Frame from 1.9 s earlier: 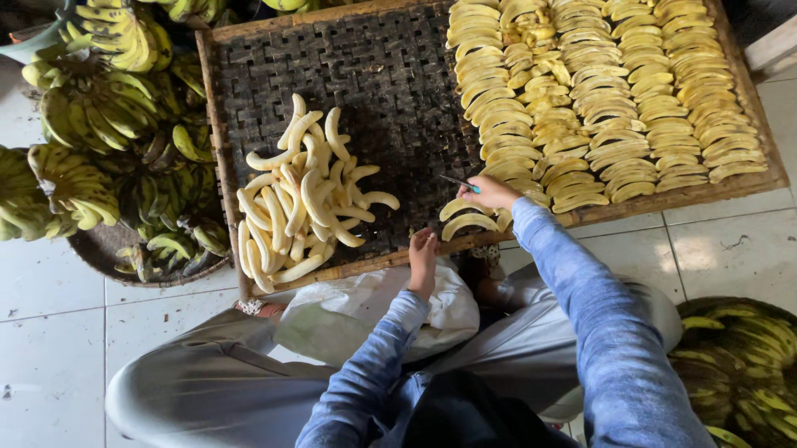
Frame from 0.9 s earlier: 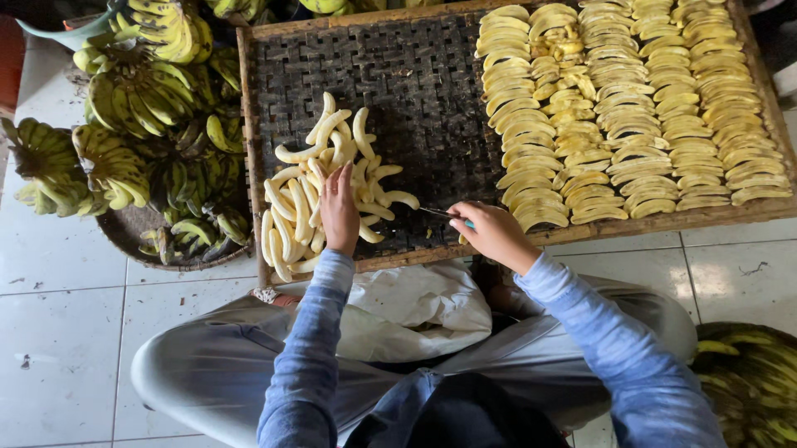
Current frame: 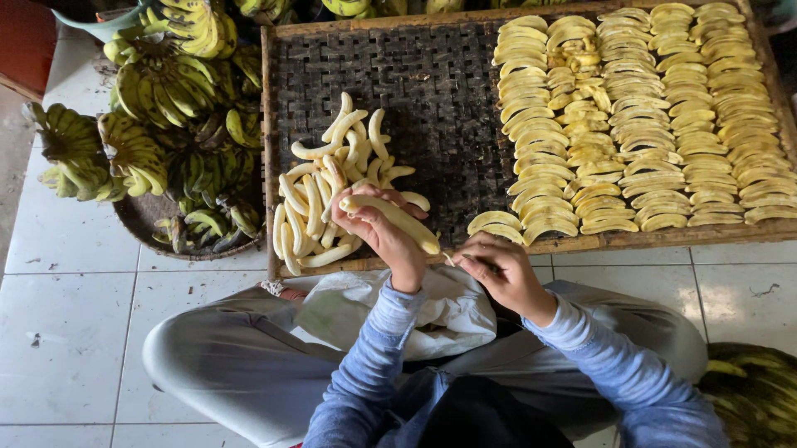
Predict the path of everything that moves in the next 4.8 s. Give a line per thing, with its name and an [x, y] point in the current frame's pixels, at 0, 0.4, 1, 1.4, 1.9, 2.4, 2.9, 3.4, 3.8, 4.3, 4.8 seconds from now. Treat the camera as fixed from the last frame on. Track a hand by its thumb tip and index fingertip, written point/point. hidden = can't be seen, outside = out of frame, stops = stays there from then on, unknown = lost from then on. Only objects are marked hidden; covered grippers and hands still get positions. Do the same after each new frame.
teal-handled knife: [453, 258] [474, 261] hidden hidden hidden hidden hidden hidden [467, 213] [487, 186] [481, 191]
peeled banana: [392, 217] [391, 220] [383, 233] [400, 234] [416, 233] [443, 235] [457, 246] [434, 249] [424, 247] [411, 250] [414, 248]
banana slice: hidden hidden hidden hidden hidden hidden hidden hidden [458, 223] [490, 201] [484, 206]
left hand: [357, 210]/[350, 191] [347, 209]/[343, 188] [326, 239]/[335, 214] [344, 221]/[354, 204] [370, 208]/[380, 198] [405, 198]/[419, 193] [435, 205]/[454, 200] [444, 213]/[463, 198] [435, 212]/[451, 207] [416, 214]/[424, 209] [399, 219]/[410, 213]
right hand: [461, 260]/[456, 258] [456, 275]/[454, 252] [456, 281]/[440, 248] [454, 276]/[439, 239] [457, 263]/[444, 228] [460, 243]/[449, 208] [465, 224]/[459, 198] [457, 249]/[443, 227] [461, 226]/[462, 212] [465, 200]/[463, 196] [485, 195]/[471, 188]

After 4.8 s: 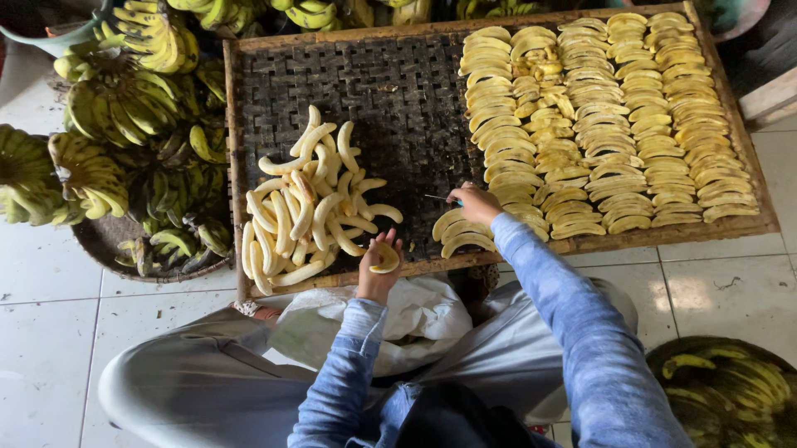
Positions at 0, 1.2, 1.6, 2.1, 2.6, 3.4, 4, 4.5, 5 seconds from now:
teal-handled knife: [453, 200] [454, 189] [448, 188] [400, 250] [410, 253] hidden hidden [412, 236] [459, 168]
peeled banana: [389, 260] [451, 207] stops
peeled banana: [384, 210] [388, 212] [392, 199] [340, 210] [356, 217] [399, 228] [409, 238] [401, 248] [392, 252]
left hand: [373, 231]/[384, 225] [391, 212]/[395, 199] [382, 189]/[359, 167] [281, 211]/[292, 188] [305, 204]/[316, 189] [361, 200]/[377, 194] [386, 206]/[404, 193] [403, 211]/[422, 197] [384, 224]/[400, 218]
right hand: [457, 204]/[443, 198] [440, 198]/[434, 193] [428, 194]/[423, 177] [409, 259]/[394, 228] [419, 260]/[406, 235] [424, 238]/[412, 209] [414, 219]/[406, 194] [419, 252]/[401, 228] [441, 181]/[439, 176]

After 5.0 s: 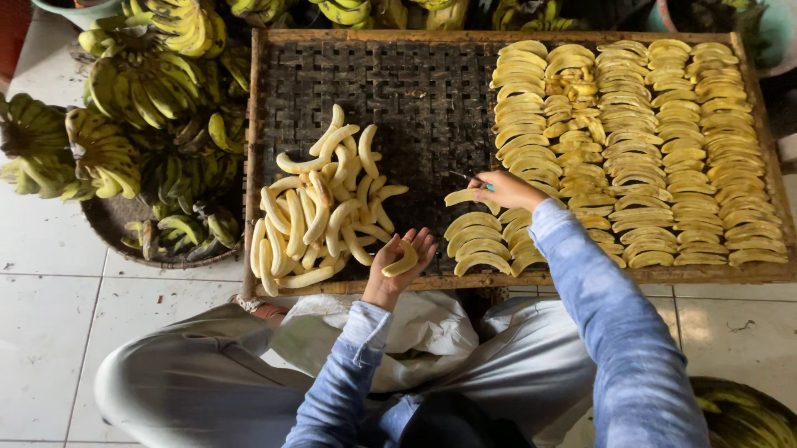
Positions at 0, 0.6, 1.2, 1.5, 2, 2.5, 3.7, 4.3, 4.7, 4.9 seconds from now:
teal-handled knife: [482, 183] [477, 193] [447, 215] [491, 175] [489, 182] [452, 189] hidden hidden hidden [445, 184]
peeled banana: [403, 261] [393, 262] [432, 231] [484, 188] [480, 198] hidden hidden hidden hidden hidden
peeled banana: hidden hidden hidden [344, 216] [347, 214] [368, 224] [378, 241] [412, 244] [424, 247] [415, 242]
left hand: [398, 232]/[414, 227] [385, 230]/[400, 224] [411, 202]/[404, 192] [365, 210]/[353, 189] [356, 219]/[363, 198] [330, 206]/[334, 192] [326, 226]/[337, 215] [373, 205]/[389, 202] [406, 199]/[426, 182] [405, 199]/[430, 185]
right hand: [462, 194]/[460, 189] [458, 203]/[459, 199] [421, 224]/[427, 226] [473, 184]/[475, 180] [471, 193]/[473, 188] [442, 199]/[438, 183] [423, 269]/[408, 235] [425, 240]/[414, 210] [437, 218]/[437, 187] [452, 195]/[455, 154]

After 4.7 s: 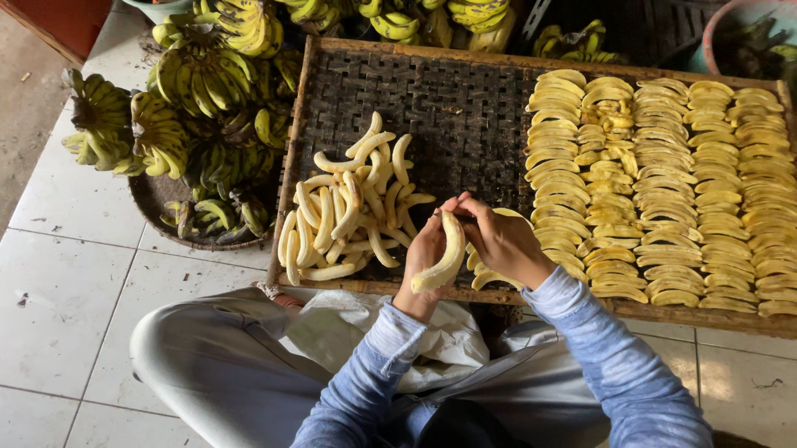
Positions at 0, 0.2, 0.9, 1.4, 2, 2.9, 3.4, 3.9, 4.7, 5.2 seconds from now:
teal-handled knife: hidden [476, 198] [509, 184] [521, 190] [470, 242] [521, 183] [482, 181] [474, 232] hidden hidden
peeled banana: [448, 256] [439, 251] [421, 260] [414, 262] [444, 236] [507, 195] stops
peeled banana: hidden hidden hidden hidden hidden [338, 213] [371, 187] [415, 211] [397, 209] [420, 226]
left hand: [435, 209]/[457, 195] [433, 209]/[460, 198] [428, 230]/[439, 224] [417, 231]/[427, 221] [425, 195]/[414, 180] [341, 220]/[327, 197] [374, 190]/[373, 175] [393, 187]/[387, 168] [349, 194]/[367, 187] [378, 198]/[395, 194]
right hand: [464, 230]/[468, 200] [481, 209]/[488, 170] [488, 194]/[487, 190] [499, 197]/[500, 195] [436, 228]/[436, 229] [501, 183]/[500, 180] [462, 181]/[458, 170] [455, 232]/[442, 217] [447, 260]/[437, 227] [449, 247]/[437, 216]

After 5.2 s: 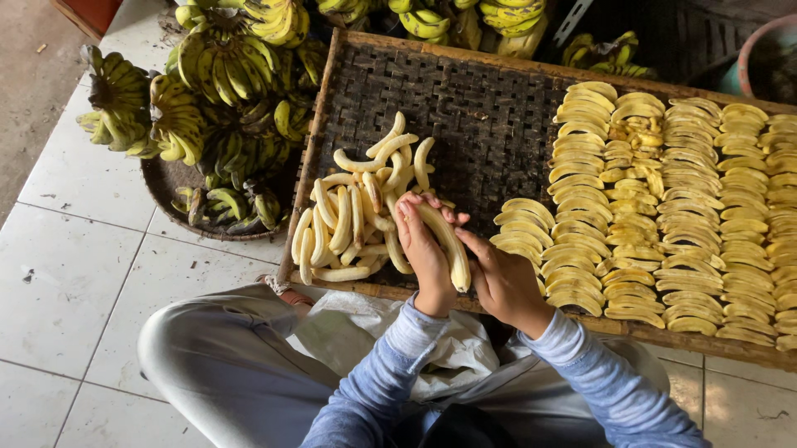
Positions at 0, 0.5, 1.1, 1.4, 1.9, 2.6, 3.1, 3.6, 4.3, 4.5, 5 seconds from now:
teal-handled knife: hidden hidden [470, 249] [516, 208] [549, 184] [478, 242] [529, 164] [533, 172] [475, 273] [477, 265] [484, 270]
peeled banana: [443, 236] [460, 253] [446, 262] [444, 260] [437, 261] [457, 235] [523, 177] [527, 186] stops
banana slice: hidden hidden hidden [484, 216] [529, 196] stops
peeled banana: [421, 162] [421, 162] [421, 162] [421, 162] [421, 162] [421, 162] [423, 155] [442, 153] [416, 214] [426, 226] [419, 228]
left hand: [403, 204]/[421, 202] [443, 203]/[461, 207] [453, 217]/[480, 208] [449, 230]/[465, 224] [441, 230]/[452, 221] [437, 191]/[432, 179] [436, 165]/[423, 137] [440, 169]/[440, 133] [373, 181]/[382, 165] [392, 184]/[405, 161] [384, 193]/[398, 172]
right hand: [472, 260]/[463, 227] [473, 240]/[472, 211] [469, 263]/[456, 239] [499, 217]/[495, 207] [524, 184]/[524, 181] [444, 221]/[443, 222] [512, 165]/[516, 164] [511, 178]/[512, 169] [468, 280]/[471, 237] [454, 274]/[465, 235] [469, 282]/[473, 276]

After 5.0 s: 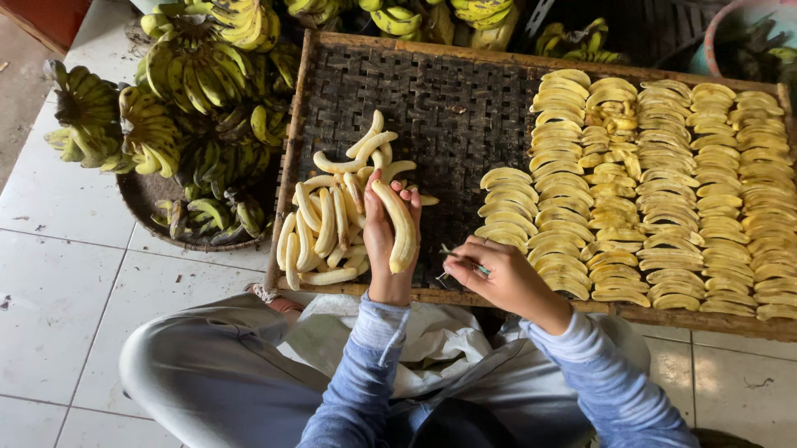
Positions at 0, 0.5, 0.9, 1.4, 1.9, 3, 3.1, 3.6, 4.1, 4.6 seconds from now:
teal-handled knife: [468, 261] [488, 247] hidden hidden hidden hidden hidden hidden [502, 140] [506, 145]
peeled banana: [401, 224] [392, 222] [384, 231] [406, 239] [409, 239] [448, 242] [449, 241] [433, 251] [450, 212] [446, 219]
banana slice: hidden hidden hidden hidden hidden hidden hidden hidden [490, 153] [506, 165]
left hand: [364, 191]/[377, 170] [352, 201]/[356, 188] [335, 214]/[339, 199] [359, 212]/[368, 198] [366, 210]/[375, 198] [427, 206]/[442, 196] [432, 201]/[450, 192] [448, 215]/[469, 206] [447, 183]/[464, 185] [441, 189]/[452, 189]
right hand: [454, 274]/[457, 269] [494, 221]/[474, 217] [441, 285]/[429, 256] [449, 282]/[438, 252] [448, 271]/[434, 239] [453, 221]/[449, 196] [456, 217]/[454, 191] [450, 256]/[436, 235] [477, 157]/[476, 151] [482, 155]/[486, 153]

